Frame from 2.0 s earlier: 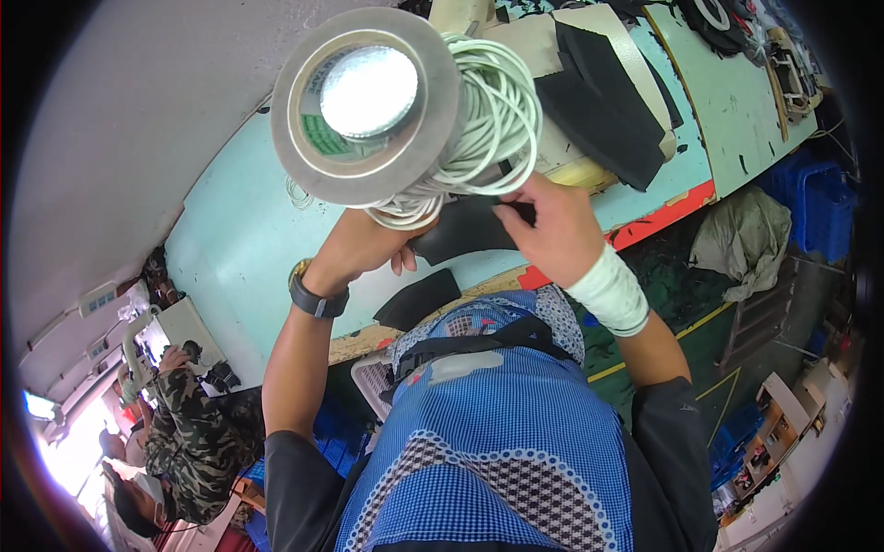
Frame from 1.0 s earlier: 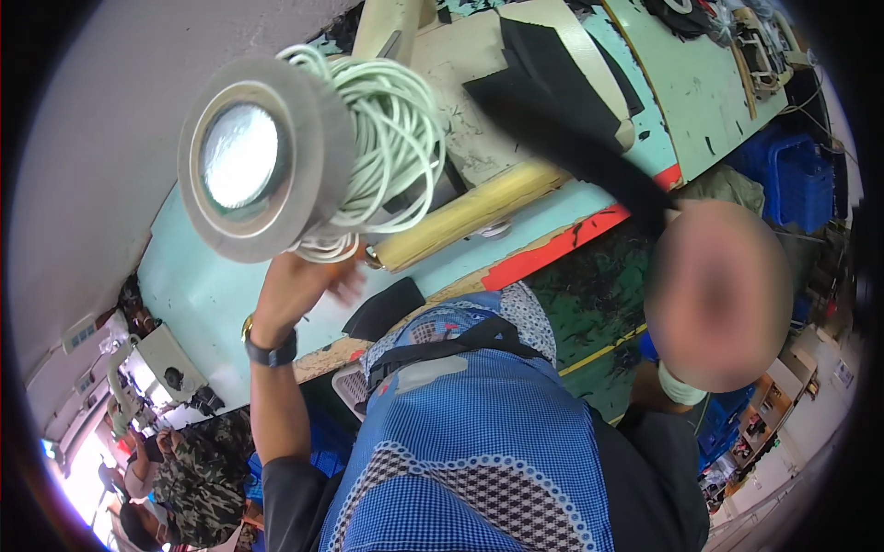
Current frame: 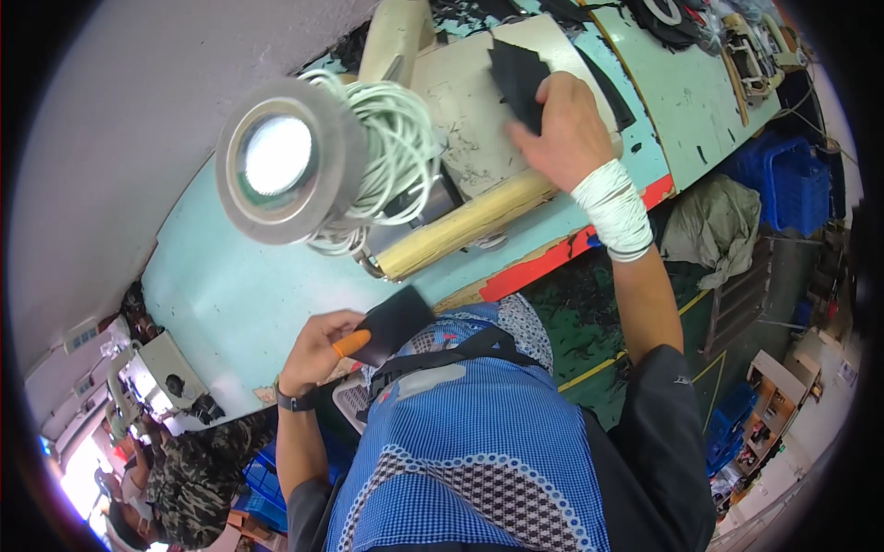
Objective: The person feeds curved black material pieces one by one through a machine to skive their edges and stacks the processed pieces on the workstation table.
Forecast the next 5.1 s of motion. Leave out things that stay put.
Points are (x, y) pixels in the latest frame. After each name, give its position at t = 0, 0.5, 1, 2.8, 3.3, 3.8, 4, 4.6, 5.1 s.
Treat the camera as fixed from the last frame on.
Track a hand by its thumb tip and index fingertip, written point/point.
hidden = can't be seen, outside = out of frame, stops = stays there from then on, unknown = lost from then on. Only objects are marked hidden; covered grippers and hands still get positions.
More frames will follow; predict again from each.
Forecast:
small bunch of curved black pieces: (395, 323) (389, 318) (389, 318) (383, 324) (374, 304) (377, 304) (372, 300) (395, 350) (428, 238)
left hand: (370, 336)/(379, 327) (353, 260)/(364, 257) (379, 313)/(363, 306) (369, 328)/(364, 318) (361, 270)/(373, 272) (368, 264)/(371, 275) (365, 257)/(369, 274) (399, 319)/(398, 325) (389, 230)/(382, 259)
right hand: (525, 113)/(551, 95) (462, 195)/(460, 164) (561, 170)/(568, 152) (447, 301)/(455, 291) (452, 242)/(453, 222) (586, 172)/(591, 160) (509, 187)/(512, 170) (559, 165)/(565, 154) (458, 205)/(463, 188)

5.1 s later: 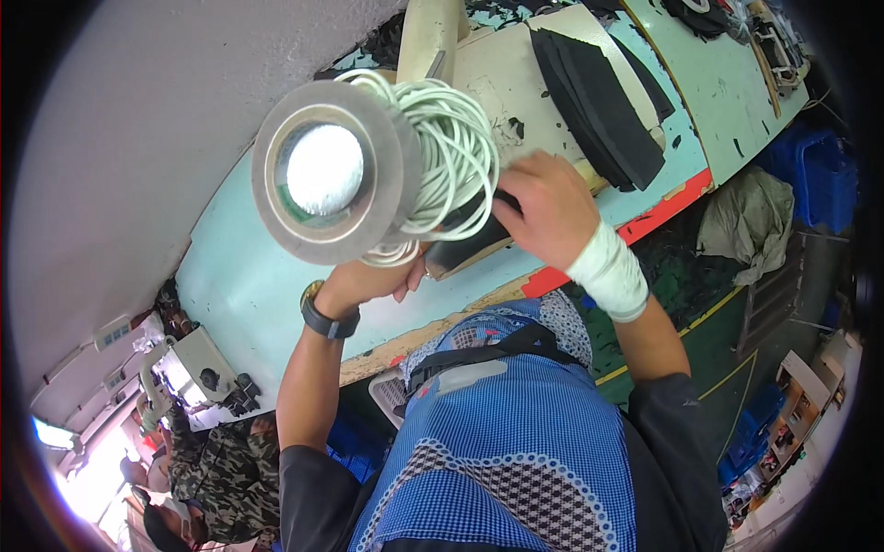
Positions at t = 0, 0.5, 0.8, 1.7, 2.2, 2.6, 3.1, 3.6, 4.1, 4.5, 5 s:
stack of curved black pieces: (597, 108) (597, 108) (573, 88) (569, 285) (580, 212) (597, 274) (527, 323) (515, 332) (440, 368) (435, 364) (440, 318)
left hand: (426, 230)/(419, 259) (455, 321)/(454, 332) (522, 289)/(520, 282) (549, 261)/(547, 235) (583, 185)/(565, 164) (600, 270)/(578, 218) (503, 315)/(503, 265) (404, 340)/(448, 301) (456, 407)/(373, 258) (423, 368)/(435, 322) (425, 285)/(431, 260)
right hand: (496, 204)/(501, 186) (581, 202)/(599, 190) (560, 142)/(607, 64) (599, 74)/(606, 62) (666, 74)/(669, 75) (596, 327)/(622, 246) (505, 367)/(525, 293) (500, 337)/(520, 289) (475, 359)/(439, 362) (461, 351)/(421, 343) (467, 359)/(454, 321)

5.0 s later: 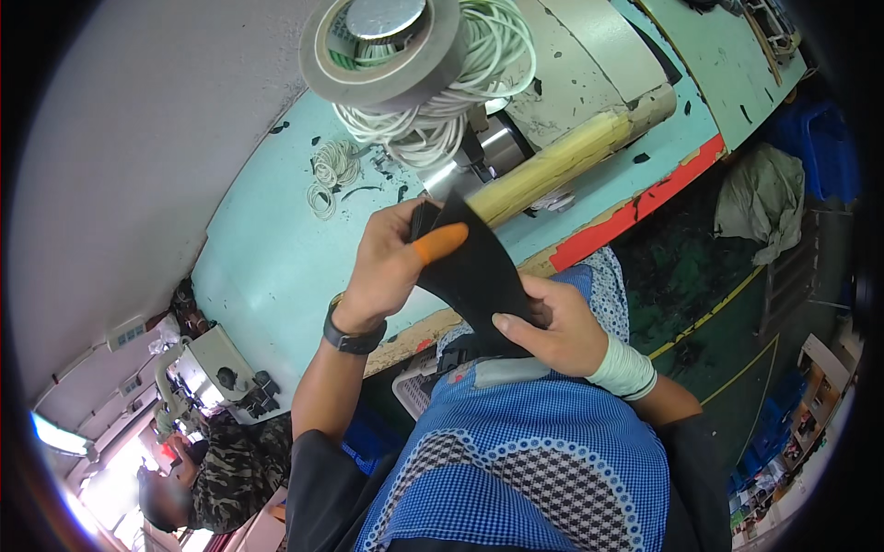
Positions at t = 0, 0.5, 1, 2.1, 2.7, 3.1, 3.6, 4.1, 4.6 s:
stack of curved black pieces: (474, 276) (449, 269) (462, 289) (468, 276) (447, 276) (444, 283) (494, 294) (498, 287) (482, 277)
curved black piece: hidden (467, 248) (649, 60) (604, 69) (604, 69) (604, 69) (604, 69) hidden hidden
left hand: (457, 240)/(461, 217) (443, 200)/(451, 196) (448, 239)/(456, 238) (455, 220)/(466, 224) (444, 210)/(459, 201) (445, 193)/(459, 203) (503, 212)/(487, 225) (491, 227)/(481, 233) (465, 229)/(474, 234)
right hand: (503, 321)/(488, 283) (479, 290)/(464, 285) (640, 138)/(633, 105) (491, 311)/(474, 311) (486, 294)/(470, 307) (501, 284)/(476, 301) (541, 250)/(515, 259) (554, 251)/(557, 189) (527, 311)/(503, 287)

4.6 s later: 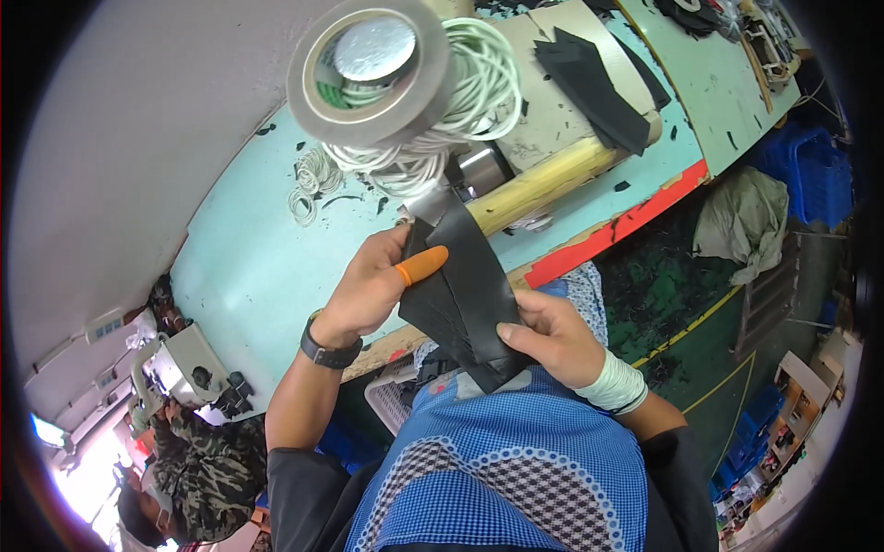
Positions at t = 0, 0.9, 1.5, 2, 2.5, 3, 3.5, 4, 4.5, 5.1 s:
stack of curved black pieces: (456, 297) (419, 295) (386, 299) (443, 313) (443, 315) (448, 324) (455, 298) (423, 272) (412, 283) (409, 280)
left hand: (441, 250)/(450, 254) (426, 218)/(436, 224) (398, 205)/(404, 207) (458, 222)/(455, 231) (452, 257)/(440, 261) (453, 353)/(435, 232) (435, 262)/(443, 249) (417, 214)/(419, 218) (432, 214)/(432, 223) (430, 210)/(432, 210)
right hand: (498, 332)/(476, 307) (465, 315)/(452, 302) (428, 311)/(407, 323) (490, 266)/(473, 269) (507, 283)/(507, 215) (492, 350)/(435, 336) (490, 348)/(473, 324) (442, 307)/(428, 306) (440, 314)/(430, 313) (442, 309)/(432, 302)

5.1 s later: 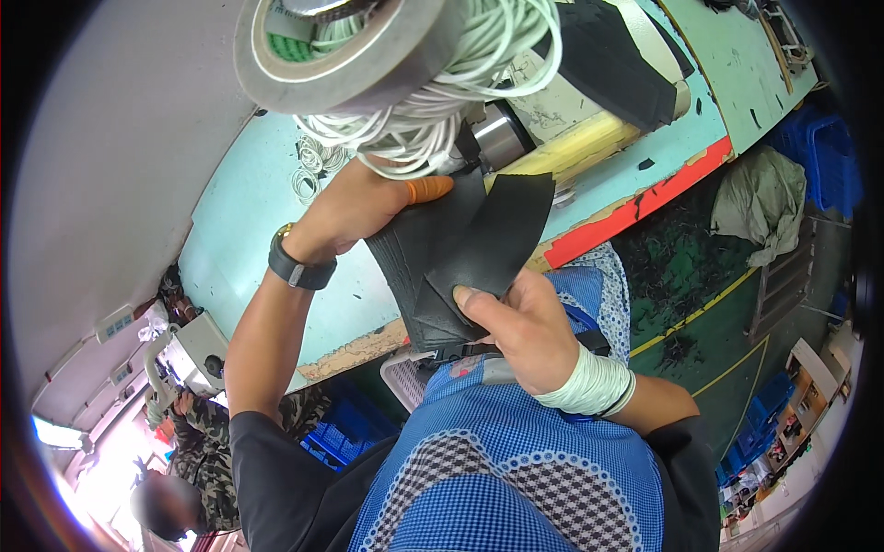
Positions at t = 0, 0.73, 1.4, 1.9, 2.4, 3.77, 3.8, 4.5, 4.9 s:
stack of curved black pieces: (421, 262) (423, 272) (466, 274) (483, 296) (486, 280) (452, 250) (451, 250) (447, 264) (424, 283)
left hand: (443, 184)/(445, 184) (435, 181)/(439, 188) (482, 209)/(476, 213) (491, 233)/(486, 227) (468, 240)/(470, 236) (428, 171)/(433, 185) (424, 170)/(431, 185) (429, 186)/(435, 197) (433, 175)/(429, 201)
right hand: (459, 295)/(447, 286) (462, 296)/(453, 296) (508, 284)/(494, 266) (537, 271)/(529, 204) (509, 327)/(492, 309) (488, 264)/(471, 266) (497, 260)/(480, 260) (500, 269)/(482, 265) (471, 292)/(459, 281)

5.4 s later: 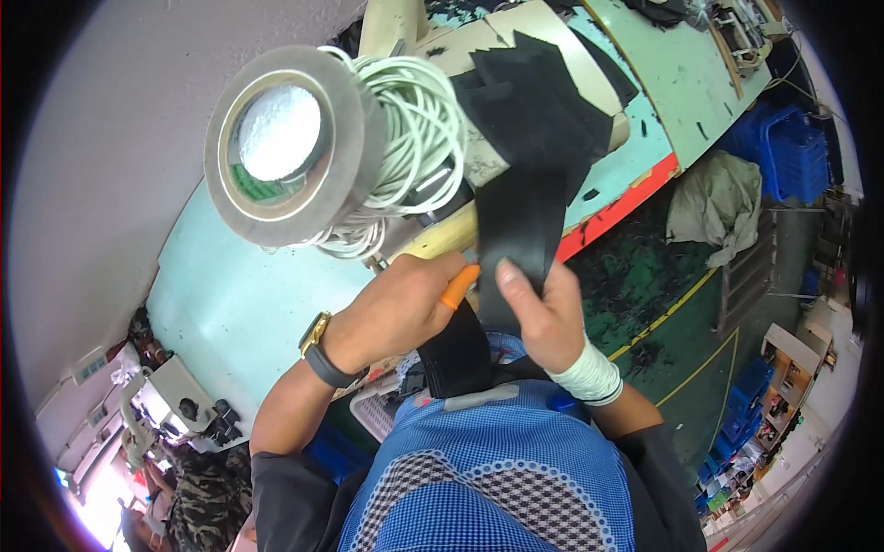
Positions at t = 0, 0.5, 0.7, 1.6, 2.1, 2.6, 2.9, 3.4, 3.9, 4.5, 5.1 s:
stack of curved black pieces: (453, 345) (443, 332) (442, 326) (403, 319) (440, 335) (426, 349) (427, 353) (428, 334) (432, 326) (405, 309) (419, 311)
left hand: (460, 278)/(458, 274) (434, 297)/(420, 259) (427, 309)/(423, 264) (390, 237)/(402, 254) (446, 264)/(439, 275) (434, 320)/(416, 301) (429, 324)/(411, 306) (417, 312)/(423, 290) (422, 294)/(427, 284) (382, 257)/(390, 260) (387, 239)/(400, 245)
right hand: (503, 277)/(491, 259) (460, 336)/(454, 289) (465, 343)/(446, 329) (435, 321)/(419, 318) (523, 253)/(507, 217) (498, 244)/(513, 233) (486, 235)/(516, 239) (484, 232)/(490, 217) (495, 248)/(515, 262) (420, 325)/(406, 329) (450, 304)/(440, 292)

